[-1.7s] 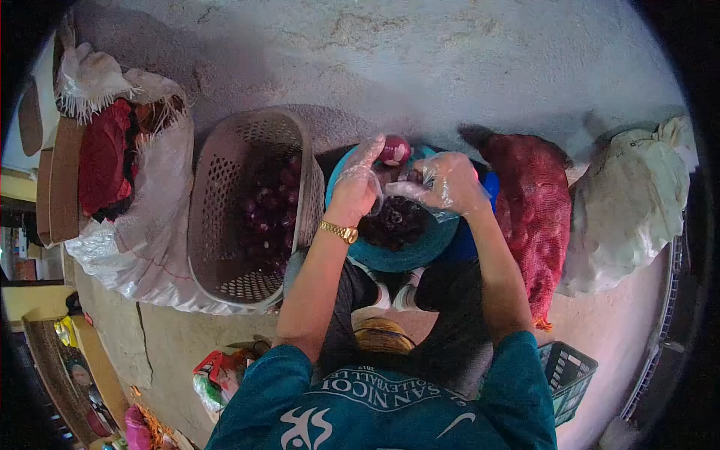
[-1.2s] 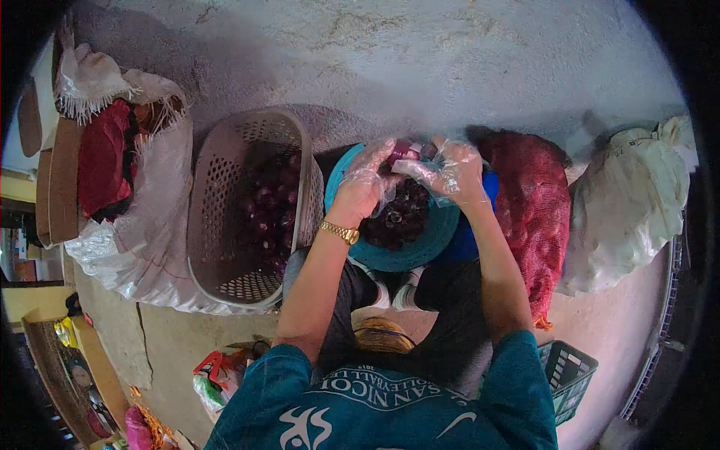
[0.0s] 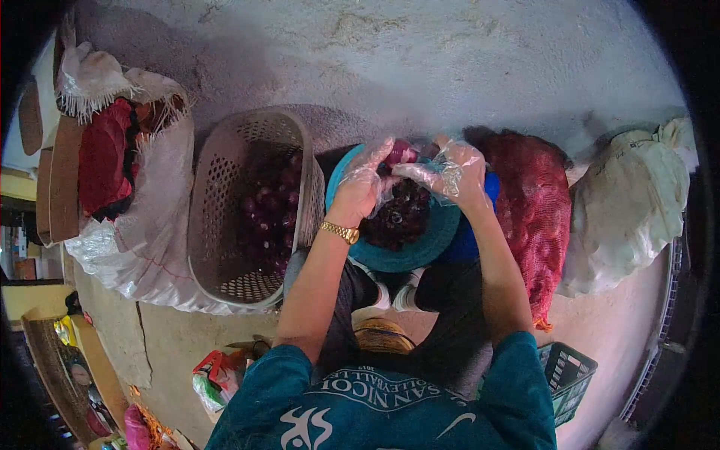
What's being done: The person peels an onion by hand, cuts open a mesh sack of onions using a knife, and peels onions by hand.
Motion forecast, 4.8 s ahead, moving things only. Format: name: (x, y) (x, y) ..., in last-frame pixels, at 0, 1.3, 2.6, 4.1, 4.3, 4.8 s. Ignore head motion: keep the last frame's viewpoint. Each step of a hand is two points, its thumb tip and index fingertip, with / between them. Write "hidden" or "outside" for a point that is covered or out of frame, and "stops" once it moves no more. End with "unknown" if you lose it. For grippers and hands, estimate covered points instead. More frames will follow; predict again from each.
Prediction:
peeled red onion: (399, 155) (395, 162) (396, 168) (360, 140) (361, 141) (380, 153)
pink-handled knife: (428, 152) (423, 164) (421, 173) (460, 169) (459, 169) (430, 157)
left hand: (386, 145)/(393, 142) (394, 146)/(400, 156) (395, 143)/(395, 155) (339, 123)/(355, 129) (338, 123)/(354, 128) (361, 126)/(376, 136)
right hand: (409, 170)/(439, 151) (409, 183)/(433, 161) (407, 185)/(428, 170) (415, 166)/(433, 157) (404, 186)/(435, 166) (408, 174)/(427, 155)

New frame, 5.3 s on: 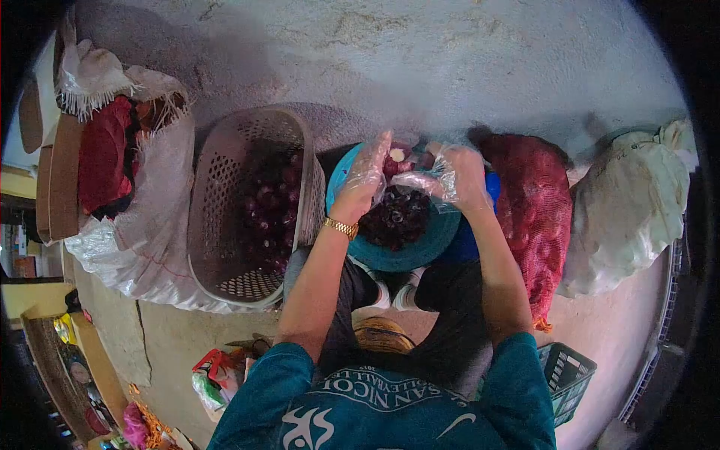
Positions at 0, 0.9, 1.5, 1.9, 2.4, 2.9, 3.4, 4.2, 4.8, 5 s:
peeled red onion: (398, 161) (396, 153) (383, 148) (372, 144) (363, 149) (371, 144) (384, 137) (281, 131) hidden hidden
pink-handled knife: hidden hidden hidden hidden hidden (458, 156) (450, 159) (444, 161) (415, 160) (405, 149)
left hand: (387, 133)/(403, 146) (380, 135)/(392, 139) (364, 129)/(382, 137) (357, 127)/(369, 130) (359, 136)/(362, 134) (358, 128)/(373, 133) (366, 135)/(375, 128) (312, 131)/(292, 123) (416, 162)/(421, 157) (407, 160)/(415, 157)
right hand: (413, 181)/(433, 153) (415, 177)/(425, 165) (421, 161)/(437, 148) (422, 158)/(446, 162) (426, 147)/(443, 143) (455, 134)/(452, 136) (446, 134)/(447, 136) (435, 137)/(433, 138) (417, 147)/(423, 136) (532, 293)/(548, 270)

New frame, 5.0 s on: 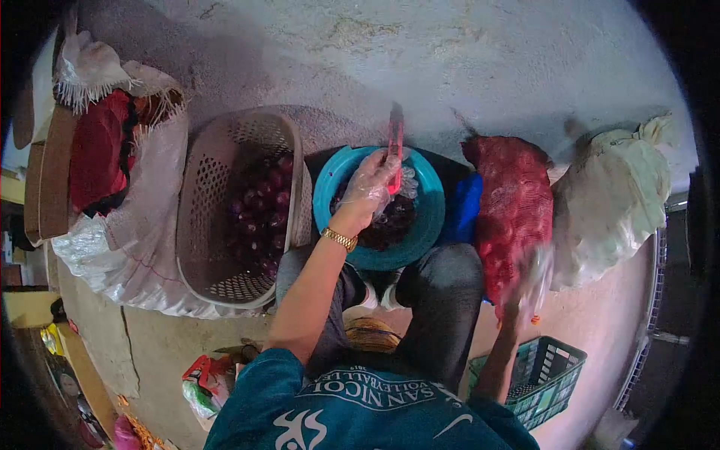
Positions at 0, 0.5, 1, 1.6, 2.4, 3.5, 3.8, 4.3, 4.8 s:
pink-handled knife: (395, 148) (398, 155) (396, 154) (396, 153) (393, 150) (395, 152) (396, 154) (424, 163) (522, 262)
left hand: (397, 159)/(403, 156) (403, 160)/(410, 160) (400, 159)/(407, 162) (399, 159)/(405, 162) (397, 159)/(405, 158) (400, 164)/(404, 164) (401, 164)/(405, 166) (434, 185)/(435, 185) (515, 290)/(502, 281)
right hand: (519, 282)/(534, 260) (508, 300)/(515, 292) (518, 295)/(528, 291) (509, 302)/(505, 298) (538, 294)/(536, 288) (497, 309)/(503, 301) (497, 317)/(502, 307) (512, 305)/(510, 297) (527, 307)/(528, 296)

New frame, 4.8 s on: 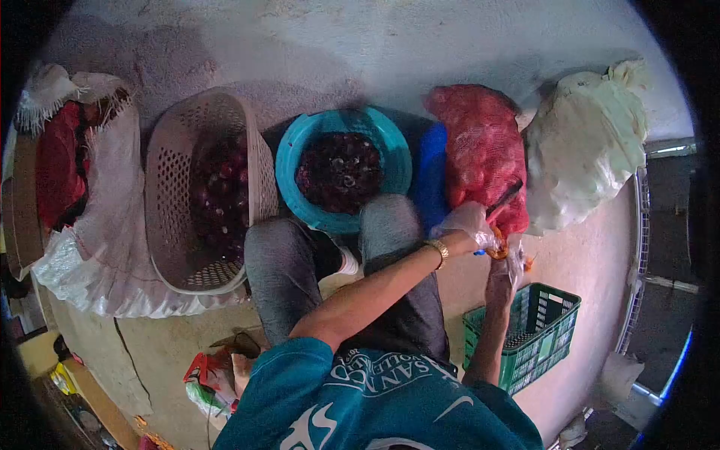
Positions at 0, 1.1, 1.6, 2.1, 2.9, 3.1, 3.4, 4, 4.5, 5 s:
pink-handled knife: (497, 204) (488, 194) (497, 194) (506, 221) (461, 187) (457, 188) (453, 186) (464, 183) (390, 125) (321, 153)
unpeeled red onion: hidden hidden hidden hidden hidden hidden hidden (506, 243) (418, 141) (351, 170)
left hand: (494, 234)/(478, 226) (481, 227)/(474, 223) (496, 227)/(477, 212) (494, 243)/(486, 231) (478, 223)/(472, 221) (476, 217)/(468, 215) (473, 211)/(466, 210) (479, 207)/(471, 207) (408, 122)/(422, 118) (332, 147)/(343, 143)
right hand: (510, 251)/(509, 240) (492, 244)/(500, 233) (486, 256)/(490, 247) (479, 259)/(490, 247) (456, 224)/(459, 221) (451, 216)/(454, 210) (457, 209)/(463, 198) (519, 229)/(503, 223) (437, 145)/(425, 129) (377, 167)/(372, 150)

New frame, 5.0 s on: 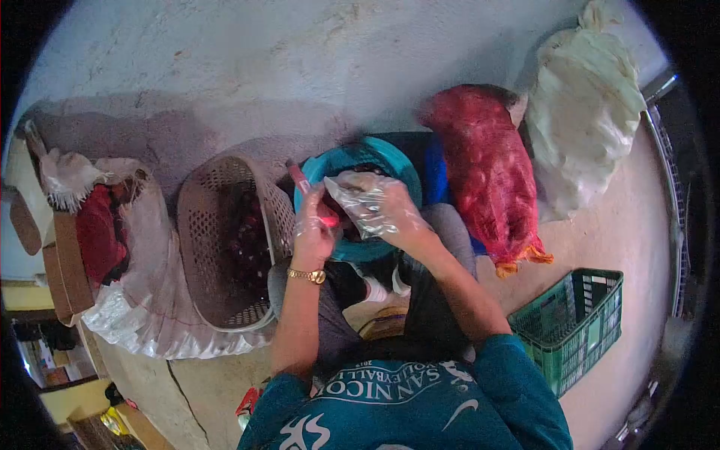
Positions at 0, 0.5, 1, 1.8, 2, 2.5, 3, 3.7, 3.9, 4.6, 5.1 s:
pink-handled knife: (312, 195) (321, 185) (464, 159) (467, 173) (451, 155) (446, 157) (444, 156) (441, 156) (450, 153) (447, 159) (441, 149)
red mesh sack of onions: (487, 172) (488, 171) (484, 159) stops
unpeeled red onion: (336, 205) (351, 196) hidden hidden hidden hidden hidden hidden hidden (453, 184) hidden
left hand: (319, 188)/(330, 182) (341, 181)/(348, 175) (485, 182)/(484, 182) (482, 185)/(479, 193) (474, 172)/(472, 174) (456, 171)/(442, 177) (459, 165)/(458, 171) (462, 170)/(462, 165) (475, 173)/(468, 174) (459, 163)/(460, 166) (468, 161)/(463, 164)
right hand: (350, 198)/(346, 184) (529, 256)/(524, 250) (482, 207)/(486, 200) (515, 203)/(517, 197) (533, 207)/(535, 200) (508, 207)/(511, 195) (509, 200)/(512, 198) (501, 178)/(502, 167) (511, 169)/(507, 148) (503, 181)/(511, 170) (511, 167)/(514, 166)

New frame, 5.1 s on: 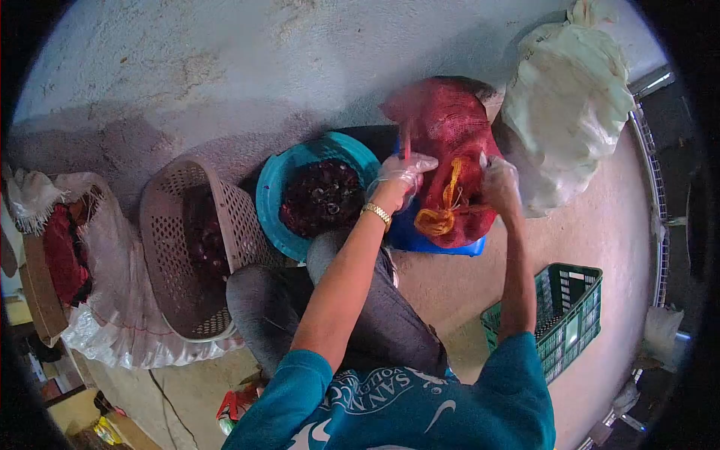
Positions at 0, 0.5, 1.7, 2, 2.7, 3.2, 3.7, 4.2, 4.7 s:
pink-handled knife: (406, 150) (463, 160) (424, 162) (409, 158) (267, 170) (289, 160) (320, 166) (308, 162) (318, 161)
unpeeled red onion: hidden hidden hidden hidden (291, 187) (275, 181) (262, 182) (282, 181) (264, 173)
left hand: (436, 163)/(430, 166) (479, 189)/(452, 184) (435, 190)/(413, 193) (433, 178)/(406, 191) (286, 170)/(294, 166) (300, 192)/(286, 158) (251, 172)/(262, 166) (303, 194)/(282, 161) (282, 183)/(258, 156)
right hand: (484, 167)/(487, 165) (490, 154)/(484, 156) (446, 207)/(469, 163) (478, 215)/(485, 207) (320, 187)/(329, 176) (290, 145)/(289, 154) (325, 164)/(321, 150) (305, 165)/(309, 168) (316, 185)/(314, 157)

